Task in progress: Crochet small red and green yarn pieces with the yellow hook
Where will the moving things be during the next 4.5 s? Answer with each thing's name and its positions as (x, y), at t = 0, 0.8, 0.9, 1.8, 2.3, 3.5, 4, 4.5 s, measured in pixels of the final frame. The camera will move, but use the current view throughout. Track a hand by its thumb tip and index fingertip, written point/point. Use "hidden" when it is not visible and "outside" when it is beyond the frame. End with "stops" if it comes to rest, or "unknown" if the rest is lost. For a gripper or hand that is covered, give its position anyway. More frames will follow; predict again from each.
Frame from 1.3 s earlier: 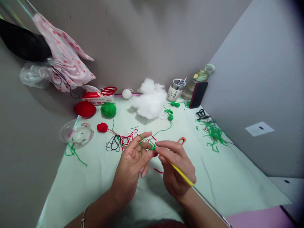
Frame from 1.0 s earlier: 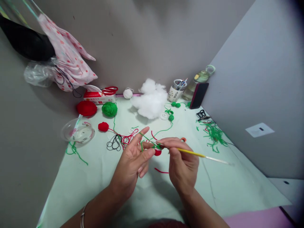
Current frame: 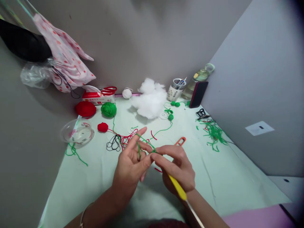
yellow crochet hook: (178, 187) (169, 181) (179, 170) (176, 174) (173, 142) (186, 142) (188, 143) (185, 141)
loose green working yarn: (141, 137) (143, 138) (147, 141) (143, 140) stops
left hand: (159, 156)/(147, 129) (159, 151)/(150, 131) (157, 149)/(155, 136) (161, 153)/(153, 133) (159, 152)/(152, 131) (153, 146)/(150, 131) (153, 146)/(152, 134) (153, 148)/(151, 135)
right hand: (157, 161)/(149, 156) (156, 155)/(148, 152) (161, 153)/(154, 149) (157, 152)/(150, 150) (163, 142)/(157, 141) (174, 141)/(165, 144) (173, 142)/(165, 145) (173, 139)/(164, 144)

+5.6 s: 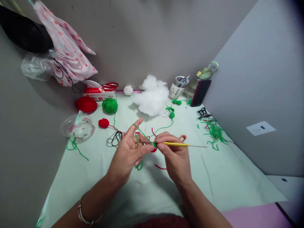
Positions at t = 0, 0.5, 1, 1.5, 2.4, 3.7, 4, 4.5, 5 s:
yellow crochet hook: (176, 144) (176, 144) (175, 141) (174, 140) (183, 149) (183, 141) (185, 141) (192, 144) (175, 177)
loose green working yarn: (139, 130) (137, 129) (137, 128) (141, 128) (144, 135) (139, 131) (139, 131) (139, 131) (144, 130)
left hand: (158, 148)/(140, 119) (153, 145)/(141, 120) (150, 139)/(144, 122) (154, 141)/(150, 125) (156, 142)/(155, 130) (153, 142)/(145, 121) (153, 142)/(148, 122) (152, 143)/(148, 125) (154, 144)/(148, 129)
right hand: (156, 144)/(157, 142) (155, 142)/(158, 140) (157, 141)/(161, 140) (158, 140)/(160, 140) (158, 144)/(164, 144) (169, 138)/(164, 140) (171, 138)/(165, 141) (173, 142)/(164, 144) (158, 153)/(150, 151)

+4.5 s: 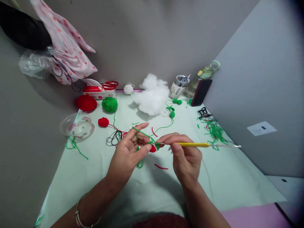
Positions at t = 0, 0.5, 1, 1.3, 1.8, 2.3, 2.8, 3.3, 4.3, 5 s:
yellow crochet hook: (192, 144) (175, 177) (188, 161) (192, 155) (190, 162) (192, 165) (188, 174) (190, 163) (187, 143) (183, 140)
left hand: (152, 143)/(148, 124) (154, 144)/(148, 129) (149, 140)/(143, 123) (150, 139)/(145, 124) (149, 137)/(146, 127) (150, 138)/(147, 128) (149, 140)/(145, 133) (151, 139)/(148, 125) (157, 144)/(150, 125) (159, 147)/(148, 124)
right hand: (173, 142)/(164, 144) (158, 153)/(150, 151) (163, 149)/(157, 146) (168, 148)/(161, 143) (165, 149)/(158, 144) (166, 152)/(157, 149) (162, 153)/(153, 150) (166, 150)/(158, 145) (170, 141)/(163, 141) (165, 138)/(159, 139)

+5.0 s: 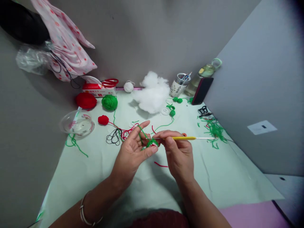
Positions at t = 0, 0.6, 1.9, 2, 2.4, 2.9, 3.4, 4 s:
yellow crochet hook: (183, 138) (184, 137) (193, 143) (191, 145) (186, 143) (187, 154) (194, 145) (191, 142)
left hand: (160, 145)/(148, 122) (155, 140)/(148, 122) (152, 138)/(152, 130) (153, 139)/(153, 130) (152, 139)/(151, 131) (151, 138)/(150, 131) (151, 138)/(150, 128) (152, 139)/(152, 132)
right hand: (165, 136)/(160, 137) (169, 135)/(162, 135) (173, 137)/(165, 137) (170, 138)/(162, 138) (166, 137)/(159, 138) (163, 143)/(157, 141) (174, 140)/(166, 138) (173, 139)/(165, 140)

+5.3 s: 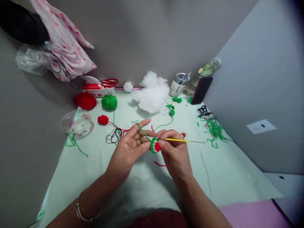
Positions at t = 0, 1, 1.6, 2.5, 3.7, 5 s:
yellow crochet hook: (176, 140) (181, 152) (181, 151) (180, 145) (179, 143) (183, 140)
loose green working yarn: (142, 130) (140, 129) (140, 128) (133, 130) (135, 126) (135, 142)
left hand: (155, 141)/(151, 120) (153, 142)/(147, 121) (152, 139)/(148, 120) (139, 128)/(133, 114) (147, 140)/(143, 118) (107, 105)/(123, 125)
right hand: (157, 140)/(161, 140) (155, 145)/(156, 147) (156, 141)/(157, 143) (157, 140)/(160, 141) (156, 143)/(161, 143) (162, 140)/(168, 142)

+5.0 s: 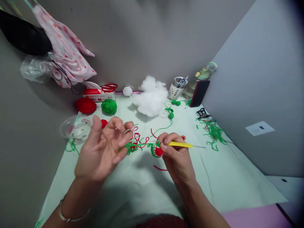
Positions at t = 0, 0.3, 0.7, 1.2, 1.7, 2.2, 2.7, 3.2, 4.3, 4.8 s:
yellow crochet hook: (181, 144) (183, 147) (179, 150) (186, 144) (190, 145) (189, 145) (190, 152) (188, 155) (182, 148) (182, 133)
small red and green crochet piece: (157, 151) (157, 149) (154, 146) (152, 146) (151, 147) (151, 147) (149, 145) (149, 145) (154, 149) (150, 152)
loose green working yarn: (133, 147) (142, 139) (144, 133) (143, 134) (142, 135) (142, 135) (140, 134) (140, 135) (144, 136) (147, 138)
left hand: (105, 111)/(122, 130) (150, 145)/(154, 147) (152, 142)/(151, 128) (152, 142)/(151, 130) (151, 144)/(152, 134) (150, 143)/(151, 131) (151, 144)/(150, 131) (151, 143)/(150, 132) (156, 145)/(153, 129) (154, 148)/(158, 135)
right hand: (159, 145)/(166, 146) (160, 143)/(165, 146) (160, 145)/(157, 143) (168, 140)/(162, 141) (172, 141)/(163, 144) (170, 142)/(162, 144) (167, 145)/(158, 148) (164, 147)/(155, 149) (163, 143)/(156, 145) (172, 133)/(166, 140)

